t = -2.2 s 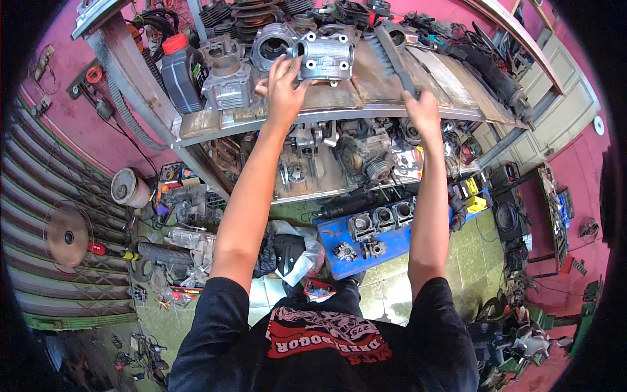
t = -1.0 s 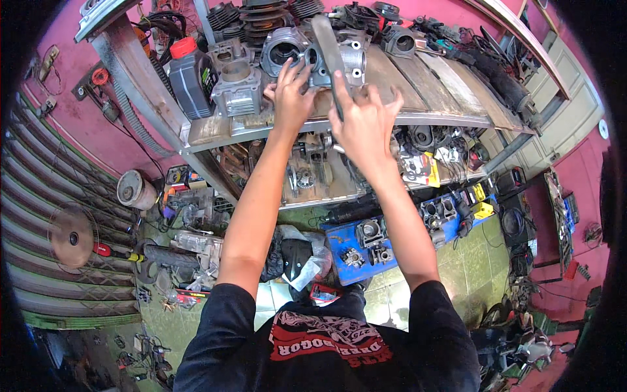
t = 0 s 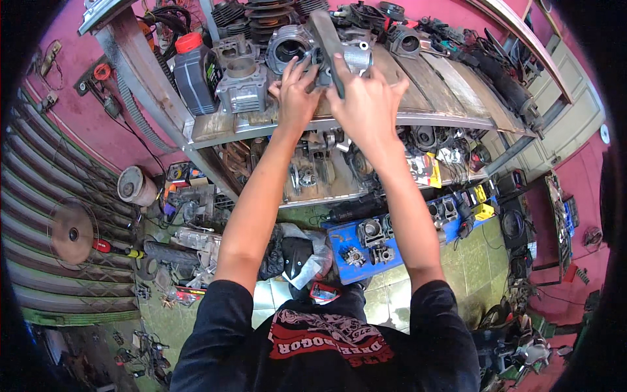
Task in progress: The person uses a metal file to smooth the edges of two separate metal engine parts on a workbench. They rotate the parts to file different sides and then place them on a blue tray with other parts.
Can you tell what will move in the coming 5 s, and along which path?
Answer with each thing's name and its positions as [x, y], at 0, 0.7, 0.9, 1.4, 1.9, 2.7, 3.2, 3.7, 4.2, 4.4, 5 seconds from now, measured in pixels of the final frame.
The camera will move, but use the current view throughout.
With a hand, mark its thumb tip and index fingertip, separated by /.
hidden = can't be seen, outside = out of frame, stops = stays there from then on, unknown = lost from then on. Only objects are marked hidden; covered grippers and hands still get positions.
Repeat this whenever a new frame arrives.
grey wire brush: [333, 54] [333, 109] [345, 87] [346, 94] [352, 74] [342, 102] [355, 79] [360, 49] [361, 70] [362, 78] [355, 90]
right hand: [337, 86]/[339, 56] [333, 146]/[338, 117] [340, 128]/[348, 98] [339, 130]/[348, 99] [345, 115]/[352, 84] [336, 140]/[342, 107] [343, 119]/[355, 88] [348, 87]/[360, 61] [347, 110]/[360, 80] [353, 117]/[365, 86] [340, 128]/[355, 98]

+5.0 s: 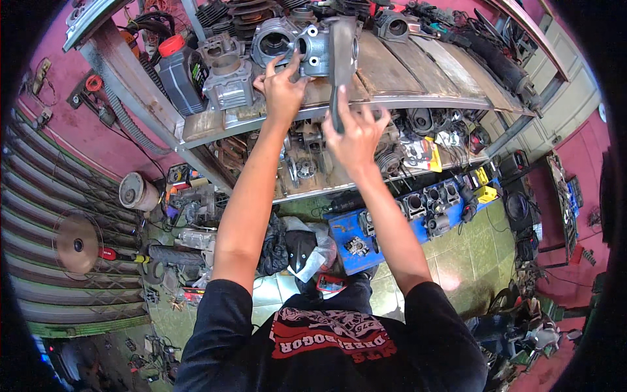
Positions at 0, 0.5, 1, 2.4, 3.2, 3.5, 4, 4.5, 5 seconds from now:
grey wire brush: [341, 75] [334, 106] [351, 71] [333, 75] [369, 104] [357, 111] [346, 95] [337, 54] [342, 66]
left hand: [315, 81]/[301, 54] [316, 81]/[302, 54] [316, 80]/[303, 54] [316, 78]/[300, 52] [316, 79]/[300, 54] [316, 78]/[300, 54] [316, 79]/[301, 53] [315, 78]/[305, 51] [328, 88]/[305, 60]
right hand: [329, 115]/[341, 84] [324, 142]/[335, 113] [338, 109]/[351, 80] [325, 115]/[333, 83] [361, 121]/[378, 100] [351, 118]/[368, 101] [330, 133]/[344, 104] [326, 97]/[336, 65] [331, 106]/[339, 75]

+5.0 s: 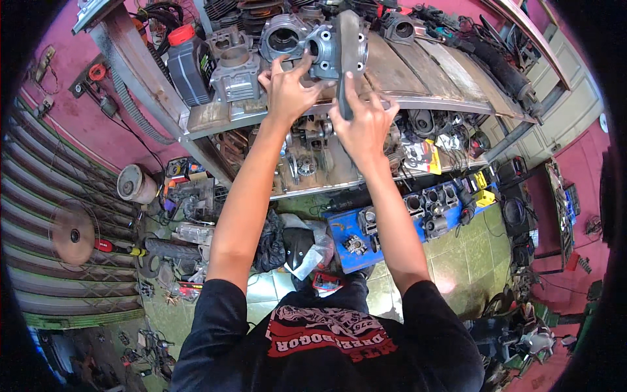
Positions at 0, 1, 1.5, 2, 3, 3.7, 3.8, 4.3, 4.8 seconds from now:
grey wire brush: [349, 64] [361, 95] [364, 100] [364, 90] [353, 54] [362, 66] [362, 64] [336, 61] [338, 91]
silver cylinder head: [336, 51] [336, 60] [336, 61] [337, 56] [342, 53] [340, 48] [341, 46] [352, 54] [351, 58]
left hand: [333, 85]/[311, 57] [328, 84]/[316, 75] [337, 85]/[318, 72] [339, 81]/[297, 47] [345, 77]/[303, 47] [345, 75]/[301, 44] [344, 76]/[301, 41] [347, 82]/[311, 41] [351, 91]/[311, 42]
right hand: [336, 102]/[346, 72] [348, 135]/[361, 106] [352, 138]/[365, 110] [353, 127]/[365, 100] [349, 90]/[355, 59] [355, 105]/[363, 75] [355, 105]/[363, 74] [336, 105]/[338, 68] [336, 131]/[339, 96]

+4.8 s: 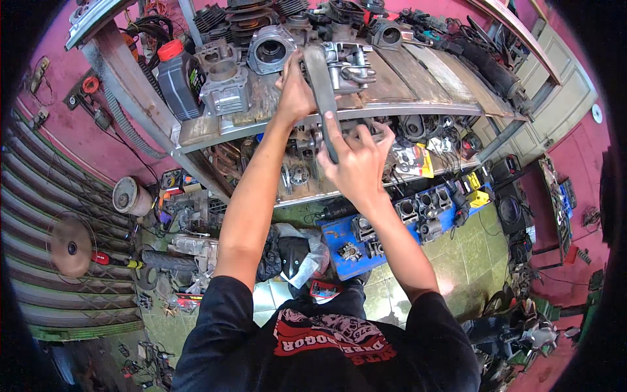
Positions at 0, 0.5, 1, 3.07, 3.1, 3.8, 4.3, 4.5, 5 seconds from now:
grey wire brush: [325, 102] [312, 82] [317, 100] [339, 87] [344, 78] [336, 105] [343, 87] [332, 114] [337, 94]
left hand: [340, 100]/[300, 53] [336, 98]/[298, 55] [338, 103]/[303, 56] [333, 96]/[296, 53] [333, 96]/[296, 53] [333, 97]/[296, 55] [337, 97]/[301, 54] [334, 96]/[298, 54] [328, 95]/[291, 56]
right hand: [325, 141]/[327, 107] [314, 125]/[313, 88] [326, 140]/[322, 110] [327, 126]/[340, 94] [329, 118]/[344, 85] [324, 147]/[336, 116] [327, 129]/[342, 96] [320, 154]/[331, 122] [327, 137]/[338, 101]

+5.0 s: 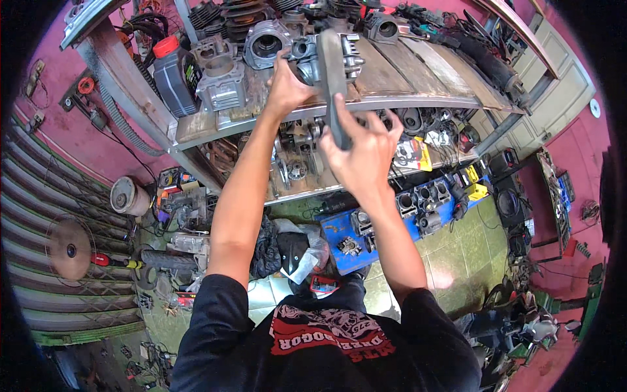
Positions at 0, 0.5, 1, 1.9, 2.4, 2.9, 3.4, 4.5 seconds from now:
grey wire brush: [336, 87] [352, 55] [348, 81] [384, 86] [373, 100] [378, 107] [368, 116] [357, 118]
silver cylinder head: [326, 59] [328, 58] [328, 59] [327, 60] [325, 59] [342, 60] [341, 63] [331, 59]
left hand: [326, 90]/[288, 50] [331, 91]/[292, 48] [332, 92]/[291, 49] [328, 91]/[291, 50] [328, 92]/[290, 50] [339, 88]/[309, 31] [341, 87]/[318, 38] [329, 74]/[301, 54]
right hand: [326, 131]/[336, 95] [340, 102]/[350, 66] [339, 125]/[349, 91] [378, 113]/[388, 83] [359, 133]/[375, 105] [365, 126]/[380, 106] [355, 138]/[372, 114] [344, 147]/[356, 122]

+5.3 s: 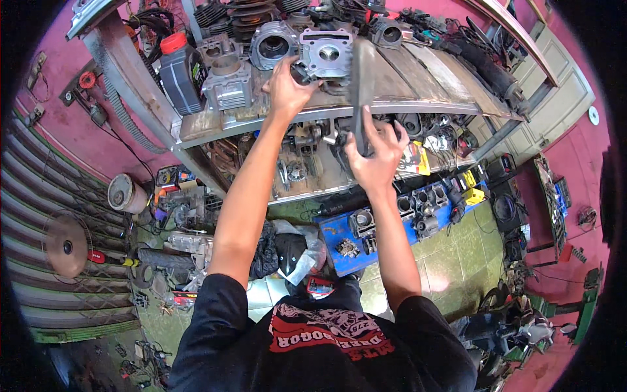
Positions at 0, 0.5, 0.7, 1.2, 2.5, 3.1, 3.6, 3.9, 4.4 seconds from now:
grey wire brush: [363, 98] [311, 100] [311, 64] [316, 66] [309, 101] [315, 48] [311, 59] [328, 55] [321, 60]
right hand: [350, 136]/[363, 106] [309, 141]/[309, 110] [306, 107]/[312, 75] [309, 104]/[317, 74] [304, 139]/[312, 106] [303, 81]/[317, 54] [304, 96]/[312, 66] [317, 91]/[329, 66] [312, 94]/[320, 70]

